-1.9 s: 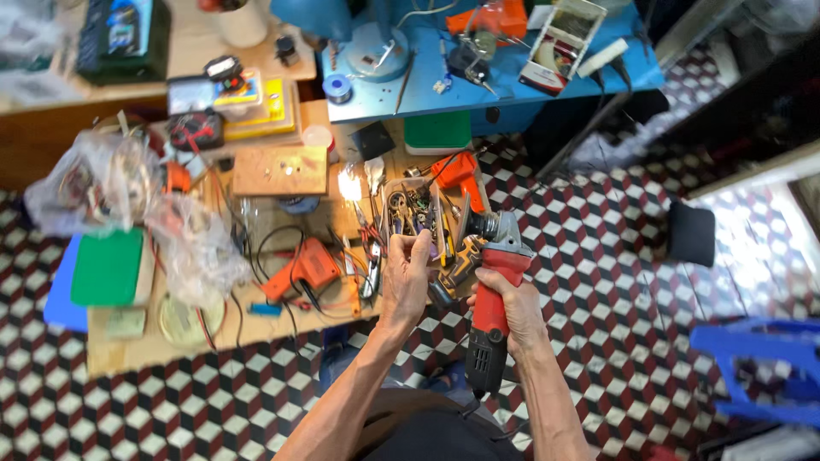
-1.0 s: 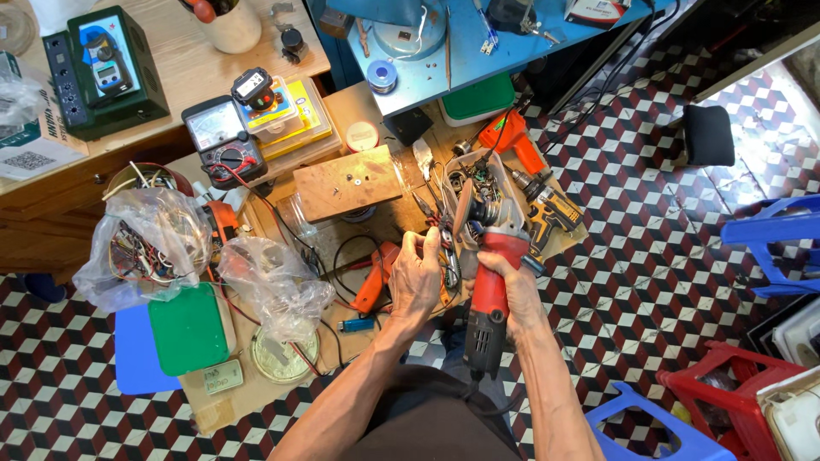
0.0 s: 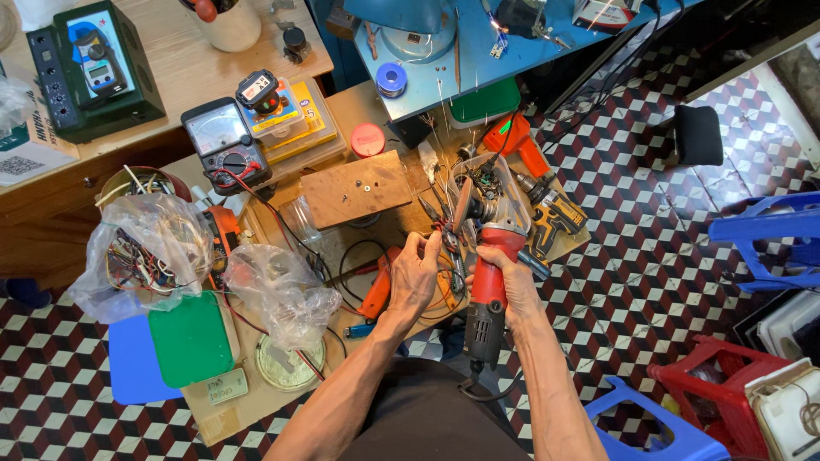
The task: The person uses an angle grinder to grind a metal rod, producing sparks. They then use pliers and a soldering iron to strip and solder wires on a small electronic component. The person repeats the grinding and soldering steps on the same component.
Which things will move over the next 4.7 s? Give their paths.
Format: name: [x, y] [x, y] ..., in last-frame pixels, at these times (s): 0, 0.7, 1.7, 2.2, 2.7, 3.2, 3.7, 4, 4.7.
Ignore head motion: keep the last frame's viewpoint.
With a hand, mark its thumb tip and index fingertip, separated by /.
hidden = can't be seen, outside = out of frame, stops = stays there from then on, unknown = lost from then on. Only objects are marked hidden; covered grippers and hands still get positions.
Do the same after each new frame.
red angle grinder: [491, 277] [502, 282] [560, 337] [561, 335] [561, 337] [562, 339] [564, 343] [563, 342] [563, 353]
orange-handled cutting pliers: [434, 234] [448, 228] [530, 257] [542, 253] [545, 253] [548, 250] [555, 248] [558, 249] [564, 256]
left hand: [437, 235]/[428, 251] [453, 228]/[444, 244] [539, 257]/[517, 268] [550, 251]/[528, 264] [554, 252]/[532, 261] [557, 249]/[535, 260] [563, 247]/[540, 258] [567, 246]/[544, 258] [572, 257]/[550, 266]
right hand: [484, 251]/[479, 254] [497, 256]/[493, 259] [567, 308]/[555, 309] [569, 307]/[556, 309] [568, 308]/[558, 309] [569, 308]/[556, 311] [569, 312]/[558, 314] [570, 313]/[559, 314] [571, 325]/[563, 325]

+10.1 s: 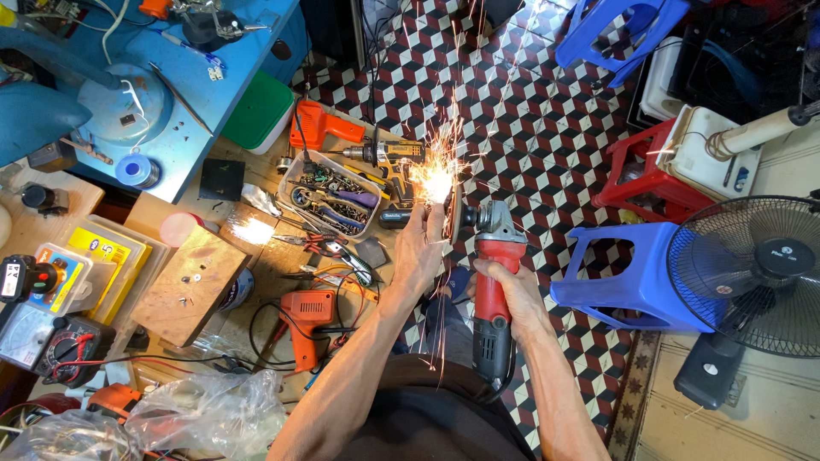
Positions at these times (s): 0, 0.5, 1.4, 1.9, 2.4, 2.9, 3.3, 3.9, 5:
red angle grinder: [493, 289] [493, 289] [497, 290] [496, 288] [494, 285] [551, 223] [589, 198] [618, 109] outside
orange-handled cutting pliers: [433, 210] [433, 210] [439, 208] [437, 209] [438, 208] [461, 282] [511, 238] [566, 143] [491, 42]
left hand: [438, 208]/[435, 222] [437, 207]/[435, 223] [442, 204]/[437, 223] [440, 203]/[436, 225] [440, 202]/[438, 227] [496, 298]/[458, 275] [543, 263]/[506, 231] [583, 153]/[559, 128] [500, 25]/[493, 43]
right hand: [480, 264]/[478, 265] [478, 264]/[476, 265] [482, 266]/[483, 269] [484, 261]/[484, 263] [480, 260]/[481, 263] [554, 195]/[549, 203] [597, 166]/[588, 173] [625, 80]/[613, 93] outside

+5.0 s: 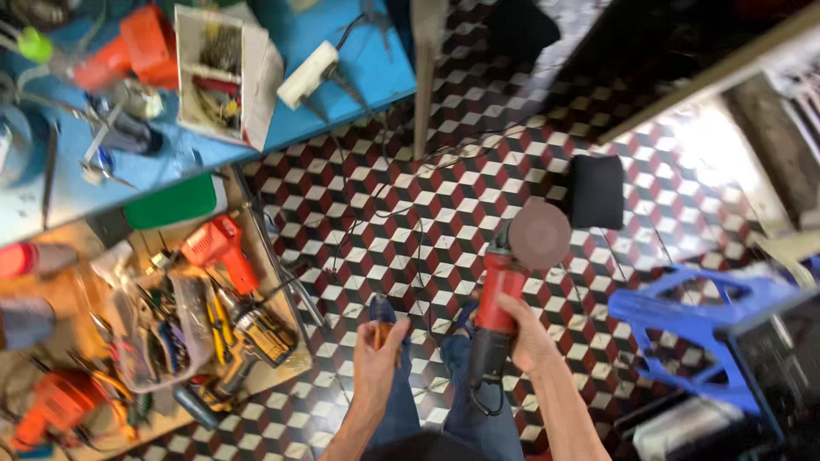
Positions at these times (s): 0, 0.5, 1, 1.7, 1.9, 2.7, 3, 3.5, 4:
red angle grinder: [504, 297] [467, 241] [469, 231] [439, 246] stops
orange-handled cutting pliers: [381, 330] [410, 292] [430, 295] [409, 278] [390, 298] outside outside outside outside
left hand: [403, 324]/[390, 329] [419, 288]/[416, 294] [440, 291]/[435, 297] [419, 274]/[418, 281] [400, 290]/[398, 297] outside outside outside outside
right hand: [495, 296]/[490, 291] [460, 243]/[466, 243] [463, 229]/[467, 229] [464, 244]/[463, 243] [439, 284]/[432, 287] outside outside outside outside

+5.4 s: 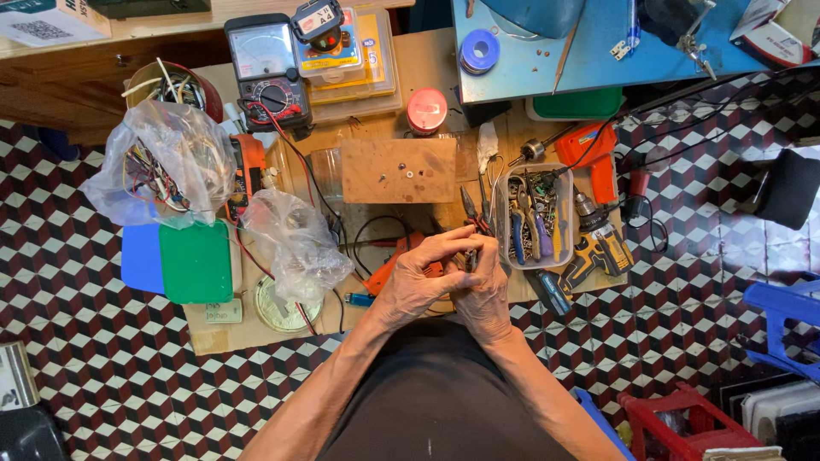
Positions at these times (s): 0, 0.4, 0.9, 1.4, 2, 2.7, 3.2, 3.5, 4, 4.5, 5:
orange-handled cutting pliers: [459, 261] [459, 259] [418, 253] [412, 253] [423, 251] [413, 234] stops
purple-handled long-nose pliers: [538, 230] [538, 230] [538, 230] [538, 230] [538, 230] [541, 223] [542, 234] [478, 240] [460, 237] stops
left hand: [471, 283]/[477, 244] [469, 283]/[477, 243] [422, 270]/[426, 254] [401, 261]/[415, 256] [423, 262]/[434, 257] [416, 231]/[436, 234] [418, 232]/[431, 237] [425, 232]/[433, 231] [423, 233]/[425, 226] [422, 236]/[426, 229] [419, 237]/[420, 230]
right hand: [448, 258]/[470, 239] [451, 255]/[474, 234] [474, 299]/[486, 281] [459, 245]/[463, 245] [546, 229]/[552, 223] [543, 229]/[553, 220] [546, 217]/[539, 223] [475, 250]/[465, 220] [465, 249]/[452, 222] stops

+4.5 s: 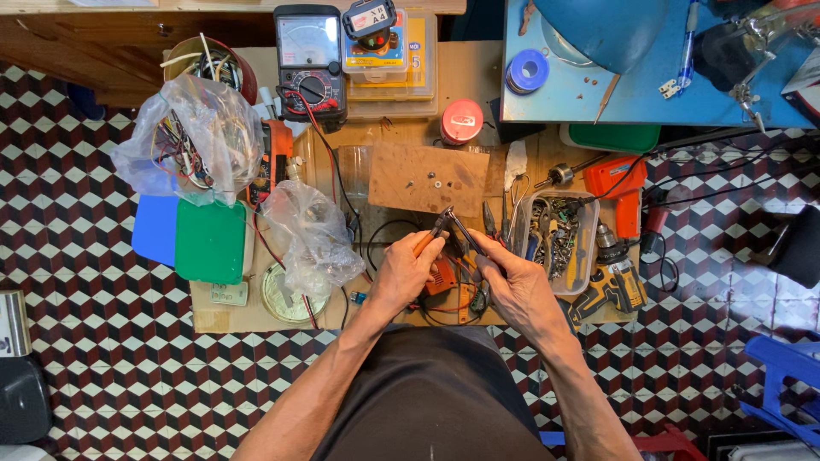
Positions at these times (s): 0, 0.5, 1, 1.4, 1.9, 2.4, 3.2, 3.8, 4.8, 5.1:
orange-handled cutting pliers: [432, 238] [430, 239] [451, 253] [446, 248] [444, 247] [384, 246] [360, 262] stops
purple-handled long-nose pliers: [478, 248] [478, 249] [486, 261] [479, 267] [484, 266] [495, 280] [468, 299] [476, 300] [490, 308] [488, 309]
left hand: [440, 241]/[444, 234] [437, 241]/[438, 234] [448, 265]/[456, 236] [438, 258]/[449, 226] [439, 253]/[448, 217] [386, 251]/[388, 239] [476, 348]/[474, 333] [443, 329]/[453, 301] [420, 261]/[397, 258] [448, 263]/[418, 257]
right hand: [481, 260]/[472, 229] [482, 264]/[472, 234] [482, 254]/[477, 235] [476, 247]/[470, 248] [477, 244]/[471, 244] [494, 240]/[485, 244] [487, 261]/[477, 259] [477, 300]/[474, 284] [485, 310]/[482, 295] [487, 316]/[483, 300]

